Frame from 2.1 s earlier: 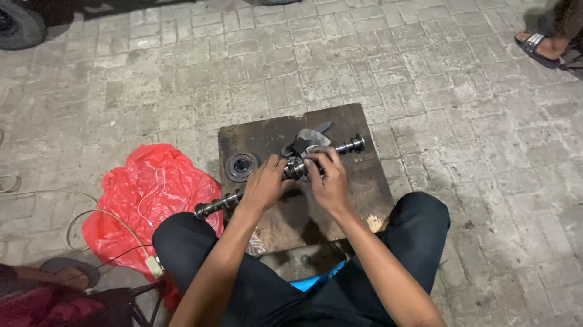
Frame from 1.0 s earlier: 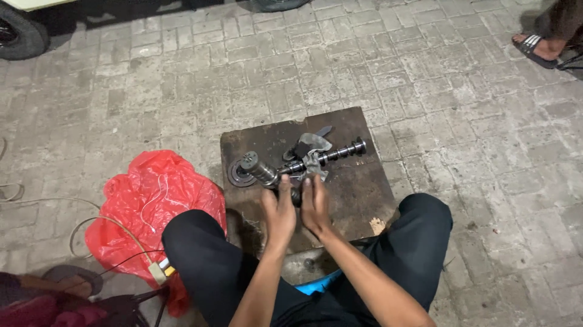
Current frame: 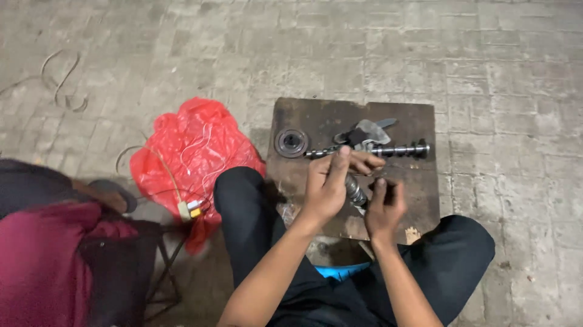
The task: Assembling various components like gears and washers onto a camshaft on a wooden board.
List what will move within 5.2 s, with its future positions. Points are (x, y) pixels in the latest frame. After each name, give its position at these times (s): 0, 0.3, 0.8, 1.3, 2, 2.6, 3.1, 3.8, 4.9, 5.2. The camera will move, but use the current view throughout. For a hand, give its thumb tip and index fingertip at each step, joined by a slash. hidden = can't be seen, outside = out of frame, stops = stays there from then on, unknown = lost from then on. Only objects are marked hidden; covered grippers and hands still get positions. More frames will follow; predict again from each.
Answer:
steel camshaft: (356, 194) (345, 191) (318, 188) (316, 191) (310, 188) (315, 187) (317, 184) stops
left hand: (347, 144)/(370, 174) (330, 147)/(356, 164) (285, 150)/(326, 158) (290, 153)/(326, 161) (317, 186)/(319, 176) (320, 185)/(324, 171) (325, 176)/(331, 162) (325, 179)/(334, 160) stops
right hand: (385, 181)/(378, 187) (353, 184)/(355, 180) (322, 192)/(324, 174) (323, 191)/(322, 183) (318, 187)/(314, 177) (322, 185)/(321, 178) (324, 182)/(324, 177) (325, 183)/(323, 176) (326, 178)/(322, 174) (325, 186)/(324, 177)

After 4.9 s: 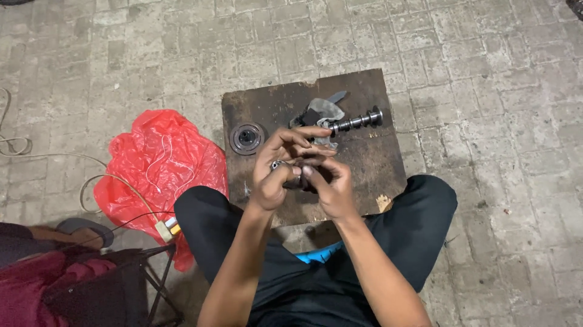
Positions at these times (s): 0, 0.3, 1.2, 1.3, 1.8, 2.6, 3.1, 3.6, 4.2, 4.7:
steel camshaft: (293, 177) (295, 177) (296, 169) (295, 167) (291, 170) (296, 168) (308, 177) (290, 164) (280, 165) (280, 170)
small dark sandpaper piece: (302, 181) (304, 181) (308, 177) (309, 174) (304, 172) hidden hidden (292, 160) (284, 165) (286, 170)
left hand: (299, 169)/(304, 147) (301, 170)/(307, 149) (316, 154)/(319, 148) (314, 148)/(318, 145) (282, 130)/(305, 145) (329, 170)/(330, 167) (333, 150)/(347, 151) (294, 124)/(321, 118) (286, 146)/(311, 131) (290, 151)/(311, 142)
right hand: (302, 169)/(298, 166) (302, 178)/(301, 169) (302, 167)/(297, 167) (303, 168)/(298, 164) (279, 178)/(282, 157) (298, 169)/(290, 156) (309, 154)/(312, 167) (290, 147)/(287, 157) (284, 154)/(277, 156) (280, 166)/(279, 161)

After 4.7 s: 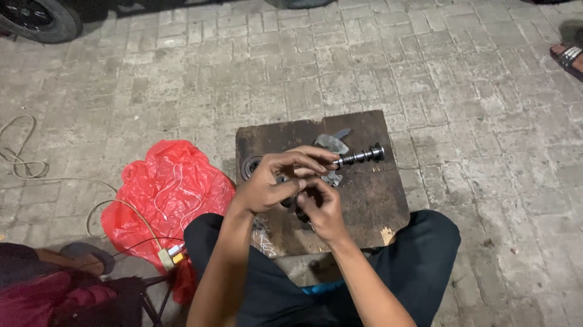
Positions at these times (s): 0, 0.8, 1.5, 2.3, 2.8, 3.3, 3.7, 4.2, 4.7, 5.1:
steel camshaft: (293, 197) (302, 197) (302, 198) (322, 209) (328, 204) stops
small dark sandpaper piece: (299, 197) hidden hidden (331, 210) (340, 206) (338, 209) (340, 209) (341, 211) (343, 215) (339, 217)
left hand: (304, 180)/(324, 172) (311, 147)/(322, 159) (301, 140)/(333, 152) (317, 170)/(355, 178) (319, 171)/(354, 194) (311, 168)/(346, 192) (311, 170)/(350, 195) stops
right hand: (292, 194)/(291, 190) (291, 186)/(297, 174) (307, 173)/(299, 188) (321, 210)/(323, 204) (335, 211)/(341, 211) (332, 211)/(332, 210) (335, 207)/(338, 207) (334, 206)/(341, 205) (338, 215)/(335, 208) (332, 216)/(332, 210)

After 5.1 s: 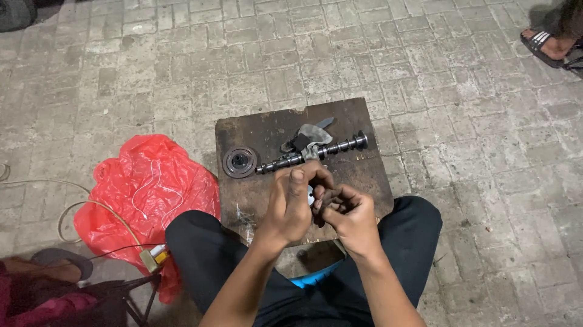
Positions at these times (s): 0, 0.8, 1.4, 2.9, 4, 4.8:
small dark sandpaper piece: (323, 210) (325, 208) (327, 199) hidden hidden (324, 208)
right hand: (316, 209)/(315, 203) (323, 204)/(325, 201) (325, 192)/(325, 187) (315, 219)/(317, 222) (318, 208)/(322, 209) (320, 205)/(319, 206)

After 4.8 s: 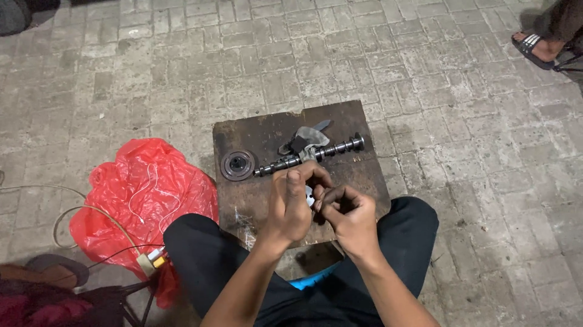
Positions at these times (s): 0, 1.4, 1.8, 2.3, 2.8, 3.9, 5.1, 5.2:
small dark sandpaper piece: (322, 209) (313, 206) (307, 214) (309, 207) (310, 213) (316, 209) (319, 206) (318, 204)
left hand: (290, 167)/(333, 189) (276, 162)/(322, 182) (277, 163)/(322, 185) (277, 165)/(322, 185) (279, 162)/(323, 183) (280, 166)/(324, 189) (274, 175)/(320, 180) (289, 168)/(321, 180)
right hand: (317, 206)/(317, 207) (309, 202)/(314, 195) (308, 208)/(303, 211) (312, 199)/(311, 202) (312, 205)/(309, 205) (312, 206)/(316, 207) (317, 200)/(318, 203) (316, 198)/(318, 202)

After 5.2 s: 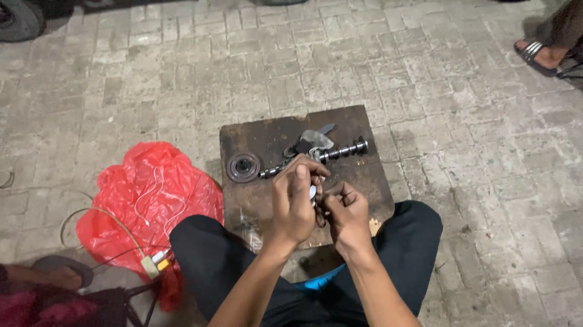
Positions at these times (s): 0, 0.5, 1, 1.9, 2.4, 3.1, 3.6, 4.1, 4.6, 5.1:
steel camshaft: (312, 196) (302, 199) (316, 195) (332, 199) (326, 196) (323, 192) (326, 198) (329, 202) stops
small dark sandpaper piece: (324, 204) (311, 209) (329, 197) (338, 202) stops
left hand: (298, 167)/(328, 180) (287, 152)/(328, 183) (312, 158)/(337, 181) (343, 170)/(340, 197) (349, 163)/(338, 191) (345, 168)/(342, 183) (341, 174)/(337, 175) (345, 170)/(338, 180) (350, 166)/(338, 181) (350, 167)/(337, 181)
right hand: (322, 198)/(325, 202) (304, 206)/(311, 206) (327, 194)/(325, 189) (338, 184)/(334, 198) (325, 194)/(328, 187) (341, 206)/(346, 199) (335, 203)/(333, 194) (333, 201)/(325, 198) (333, 195)/(330, 197) (336, 196)/(332, 199)

